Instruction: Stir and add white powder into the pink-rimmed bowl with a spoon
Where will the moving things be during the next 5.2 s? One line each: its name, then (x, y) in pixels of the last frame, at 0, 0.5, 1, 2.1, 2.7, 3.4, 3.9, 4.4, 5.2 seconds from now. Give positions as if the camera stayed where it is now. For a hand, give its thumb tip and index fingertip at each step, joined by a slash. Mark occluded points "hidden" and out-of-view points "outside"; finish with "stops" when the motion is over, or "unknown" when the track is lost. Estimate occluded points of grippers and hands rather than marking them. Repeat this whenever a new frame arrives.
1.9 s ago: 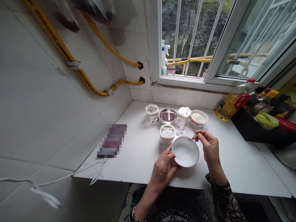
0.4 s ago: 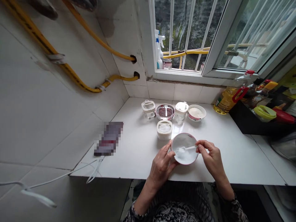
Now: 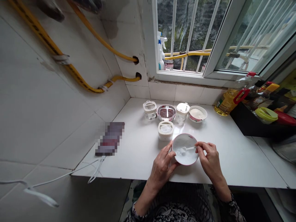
small white plastic spoon: (189, 149) (185, 151) (187, 137) (188, 154) (185, 153) (190, 151) (186, 151) (188, 148) (174, 127)
right hand: (199, 146)/(194, 147) (193, 148)/(189, 149) (199, 135)/(196, 136) (198, 151)/(192, 153) (194, 149)/(189, 151) (200, 150)/(194, 152) (194, 148)/(188, 147) (199, 146)/(196, 147) (185, 132)/(176, 130)

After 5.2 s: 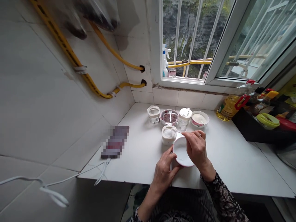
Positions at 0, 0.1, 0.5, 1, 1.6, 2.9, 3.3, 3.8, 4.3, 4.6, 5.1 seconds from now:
small white plastic spoon: (178, 131) (178, 131) (195, 150) (191, 159) (192, 155) (181, 129) (196, 153) (196, 157) (193, 158) (192, 159) (191, 142)
white bowl with a thin pink rim: (184, 152) (184, 152) (189, 155) (189, 156) (189, 155) (186, 153) (189, 155) (190, 156) (190, 156) (189, 156) (187, 153)
left hand: (178, 163)/(177, 157) (178, 163)/(177, 157) (180, 164)/(180, 160) (181, 165)/(181, 162) (181, 164)/(180, 161) (179, 163)/(178, 159) (181, 165)/(181, 162) (181, 166)/(181, 163) (181, 166)/(181, 163) (182, 165)/(181, 162) (179, 163)/(178, 159)
right hand: (187, 136)/(179, 135) (189, 135)/(183, 134) (204, 150)/(198, 151) (200, 157)/(194, 159) (202, 153)/(199, 154) (191, 130)/(187, 130) (206, 151)/(201, 152) (207, 154)/(202, 154) (201, 156)/(196, 156) (201, 154)/(197, 157) (200, 139)/(197, 139)

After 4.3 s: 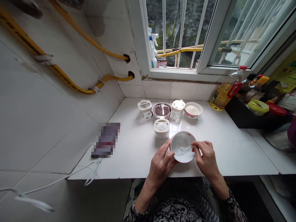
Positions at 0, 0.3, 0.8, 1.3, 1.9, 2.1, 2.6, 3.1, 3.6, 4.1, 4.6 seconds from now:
small white plastic spoon: (187, 148) (186, 149) (184, 133) (169, 121) (190, 146) (189, 151) (187, 148) (174, 123) (164, 124) stops
right hand: (194, 146)/(190, 147) (194, 144)/(191, 147) (193, 129)/(191, 130) (179, 126)/(170, 124) (198, 144)/(193, 146) (197, 146)/(193, 148) (197, 143)/(195, 145) (184, 121)/(181, 122) (171, 124)/(164, 128) stops

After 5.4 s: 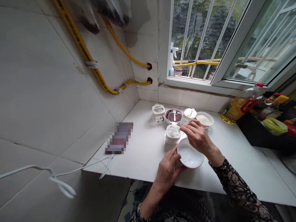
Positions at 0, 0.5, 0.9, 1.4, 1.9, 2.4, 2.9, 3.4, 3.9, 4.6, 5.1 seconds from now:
small white plastic spoon: (178, 127) (180, 131) (192, 140) (195, 160) (199, 160) (195, 157) (195, 156) (194, 141) (182, 130) (197, 160) (193, 162)
white bowl with a thin pink rim: (191, 154) (190, 153) (190, 153) (195, 158) (193, 158) (193, 157) (191, 154) (190, 153) (188, 152) (193, 156) (194, 158)
left hand: (184, 164)/(181, 158) (183, 164)/(181, 158) (182, 163)/(181, 158) (184, 166)/(185, 165) (184, 166)/(185, 164) (184, 165)/(185, 163) (183, 164)/(183, 159) (182, 164)/(181, 158) (182, 163)/(181, 158) (184, 166)/(184, 162) (185, 167)/(185, 164)
right hand: (186, 129)/(178, 131) (189, 134)/(179, 135) (204, 144)/(196, 143) (206, 161)/(197, 160) (210, 164)/(203, 163) (205, 158)/(201, 158) (205, 157)/(203, 156) (204, 140)/(201, 140) (192, 135)/(185, 134) (207, 162)/(202, 162) (203, 161)/(199, 162)

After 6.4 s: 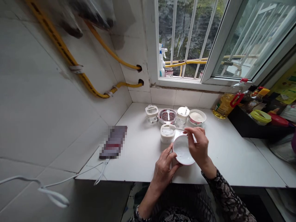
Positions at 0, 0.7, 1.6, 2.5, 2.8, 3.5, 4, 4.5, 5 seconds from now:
small white plastic spoon: (178, 128) (195, 158) (192, 156) (190, 150) (182, 127) (188, 151) (188, 162) (187, 157) (185, 153)
right hand: (188, 132)/(182, 131) (203, 160)/(198, 159) (203, 156)/(199, 155) (201, 148)/(198, 149) (193, 128)/(190, 128) (200, 151)/(197, 151) (200, 166)/(194, 165) (195, 160)/(189, 161) (194, 159)/(185, 156)

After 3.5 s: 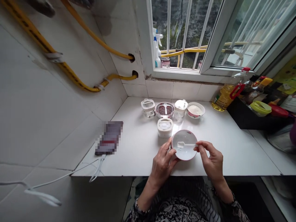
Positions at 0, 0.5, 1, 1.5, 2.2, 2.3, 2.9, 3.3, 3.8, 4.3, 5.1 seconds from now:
small white plastic spoon: (186, 145) (186, 156) (185, 150) (183, 147) (186, 144) (186, 151) (190, 154) (190, 148) (185, 151) (189, 156) (192, 149)
right hand: (198, 144)/(195, 144) (198, 160)/(192, 159) (193, 154)/(188, 154) (192, 153)/(183, 150) (196, 153)/(187, 150) (196, 156)/(187, 155) (202, 158)/(193, 154) (199, 157)/(190, 152) (195, 158)/(187, 157) (200, 160)/(191, 159) (202, 148)/(200, 149)

